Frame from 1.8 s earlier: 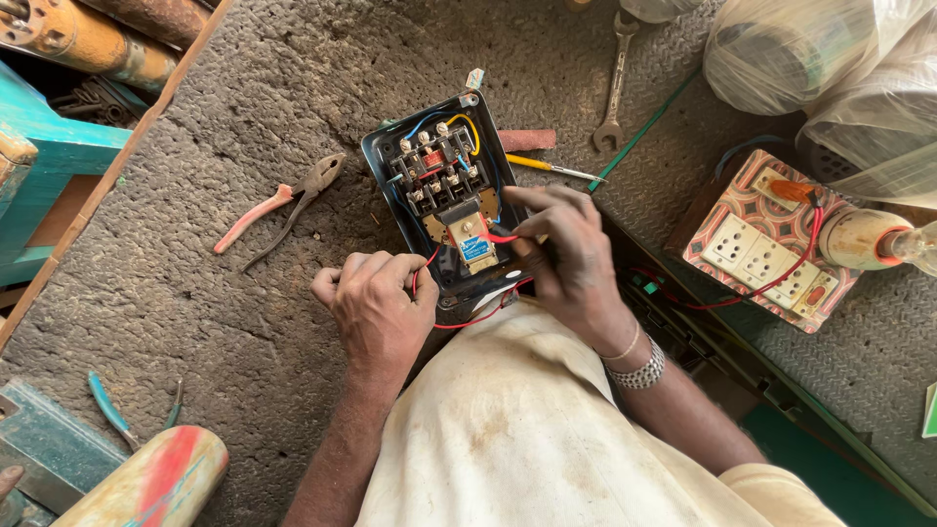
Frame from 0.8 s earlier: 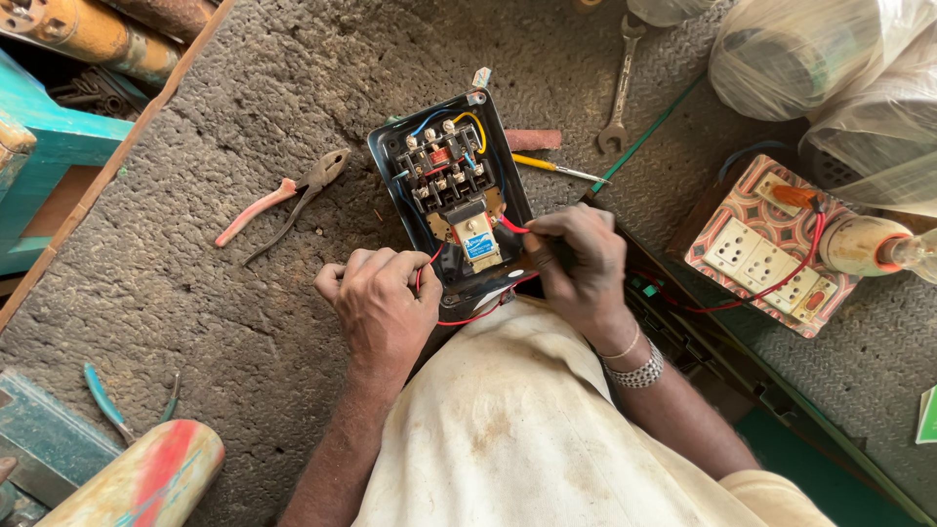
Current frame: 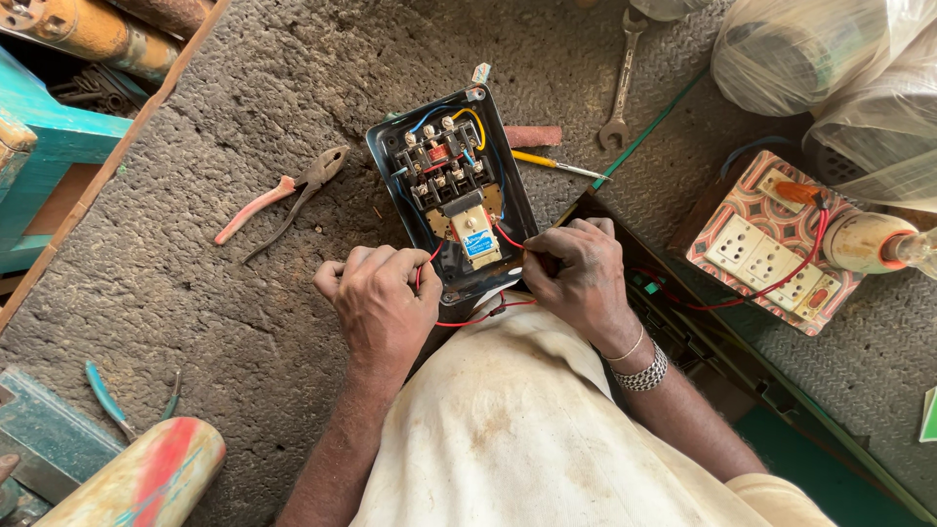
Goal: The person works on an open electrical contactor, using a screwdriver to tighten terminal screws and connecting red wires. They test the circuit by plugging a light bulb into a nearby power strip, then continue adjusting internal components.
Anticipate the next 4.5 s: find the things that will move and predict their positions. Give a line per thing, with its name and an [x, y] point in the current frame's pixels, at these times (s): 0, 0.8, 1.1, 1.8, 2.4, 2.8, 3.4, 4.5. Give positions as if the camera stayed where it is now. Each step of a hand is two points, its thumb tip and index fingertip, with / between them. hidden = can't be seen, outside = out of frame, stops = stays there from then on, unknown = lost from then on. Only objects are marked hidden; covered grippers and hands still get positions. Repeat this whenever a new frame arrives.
red test wire with orange plug: [495, 310] [495, 311] [494, 311] [509, 298] [515, 280] [511, 285] [513, 272] [493, 283]
left hand: [430, 266]/[423, 268] [431, 267]/[425, 269] [429, 267]/[422, 269] [439, 259]/[437, 261] [453, 239]/[446, 241] [449, 241]/[444, 244] [442, 258]/[446, 243] [414, 290]/[408, 269]
right hand: [529, 258]/[529, 254] [529, 259]/[531, 259] [532, 261]/[534, 261] [541, 251]/[546, 241] [552, 245]/[563, 241] [541, 251]/[551, 240] [543, 240]/[556, 227] [539, 243]/[548, 227]

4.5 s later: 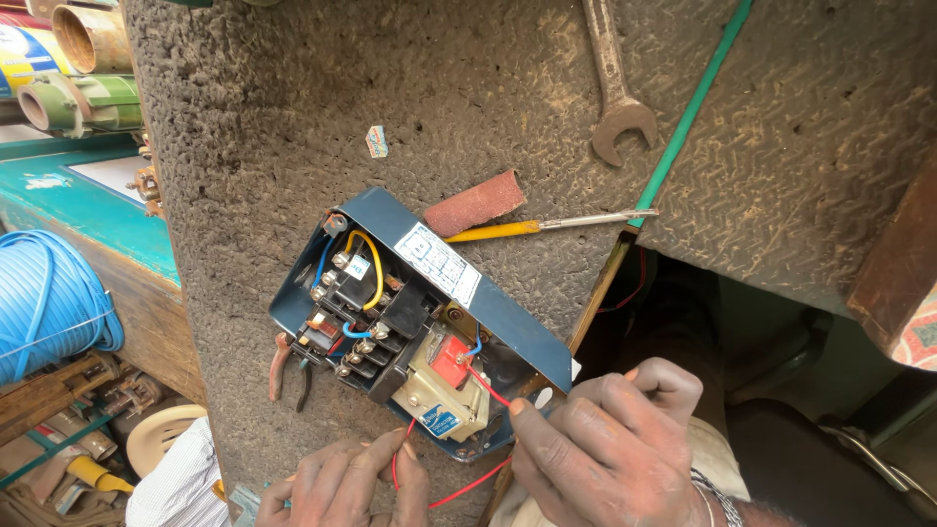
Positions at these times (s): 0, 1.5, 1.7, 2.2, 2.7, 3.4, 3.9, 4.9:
red test wire with orange plug: [476, 482] [474, 516] outside outside outside outside outside outside
left hand: [407, 456]/[390, 432] [413, 466]/[401, 447] [406, 477]/[393, 474] [367, 525]/outside [377, 510]/outside [387, 516]/outside [385, 507]/outside [386, 508]/[392, 524]
right hand: [525, 429]/[521, 412] [512, 471]/[506, 465] [513, 516]/[503, 524] outside outside outside outside outside

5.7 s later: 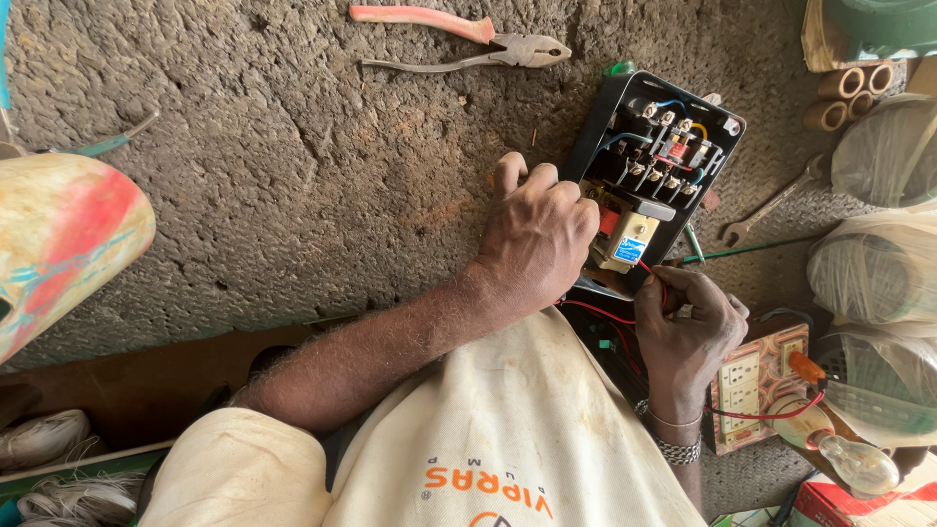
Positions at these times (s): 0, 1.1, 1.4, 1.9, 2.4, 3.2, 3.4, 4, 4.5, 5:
red test wire with orange plug: [583, 306] [588, 302] [590, 303] [594, 305] stops

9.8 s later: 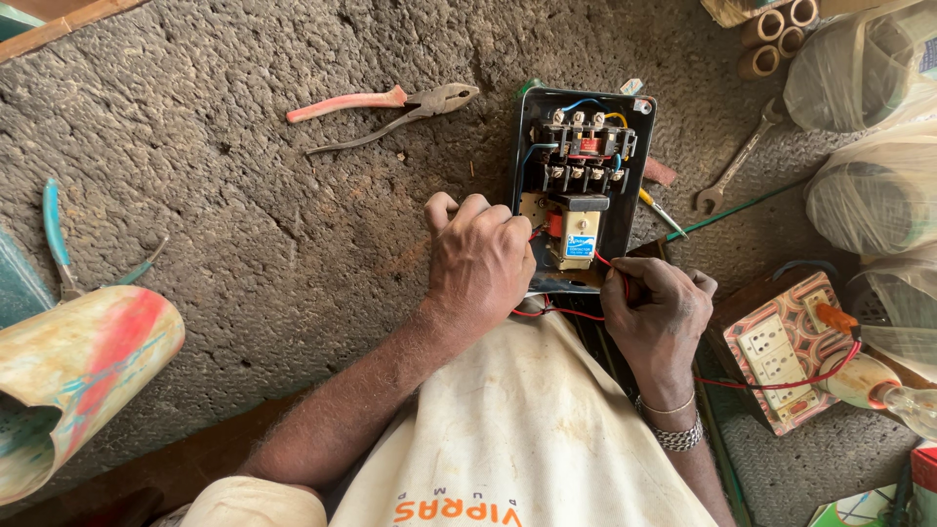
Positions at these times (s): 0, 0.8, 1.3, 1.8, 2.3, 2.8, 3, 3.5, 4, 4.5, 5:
red test wire with orange plug: [556, 309] [576, 308] [562, 281] [542, 285] [539, 275] [532, 260] [530, 256] [529, 265] [535, 281] [510, 309] [554, 322]
left hand: [520, 236]/[513, 249] [515, 235]/[511, 237] [548, 273]/[552, 277] [540, 261]/[540, 269] [541, 256]/[543, 264] [549, 260]/[551, 264] [545, 260]/[546, 265] [539, 260]/[540, 261] [532, 255]/[539, 262] [484, 274]/[500, 257] [576, 254]/[587, 260]
right hand: [613, 273]/[619, 270] [657, 272]/[665, 266] [590, 300]/[590, 298] [781, 303]/[803, 298] [868, 267]/[875, 266] [864, 277]/[875, 260] [846, 271]/[866, 264] [847, 266]/[860, 254] [847, 279]/[876, 259] [878, 99]/[893, 71] [775, 152]/[836, 104]

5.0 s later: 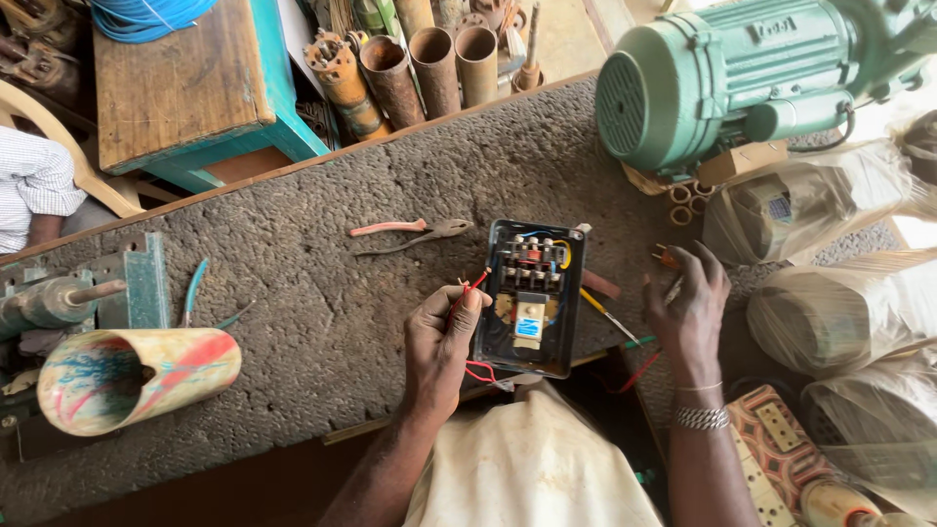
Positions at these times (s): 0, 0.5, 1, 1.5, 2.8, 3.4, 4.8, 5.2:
red test wire with orange plug: [480, 369] [546, 318] [556, 312] [523, 290] [511, 310] [523, 311] [454, 268] [432, 265]
green and yellow screwdriver: [594, 303] [594, 303] [594, 303] [594, 303] [594, 303] [594, 303] [578, 222] [568, 198]
open electrical contactor box: [530, 297] [530, 297] [530, 297] [530, 297] [530, 297] [530, 297] [504, 313] [484, 311]
left hand: [474, 294]/[488, 307] [562, 313]/[563, 309] [562, 310]/[563, 309] [530, 291]/[527, 293] [518, 307]/[509, 304] [518, 312]/[513, 307] [452, 272]/[449, 241] [433, 268]/[427, 232]
right hand: [651, 280]/[675, 248] [595, 327]/[615, 291] [583, 319]/[592, 316] [560, 306]/[569, 299] [541, 305]/[533, 332] [525, 313]/[543, 325] [598, 274]/[601, 267] [573, 248]/[579, 233]

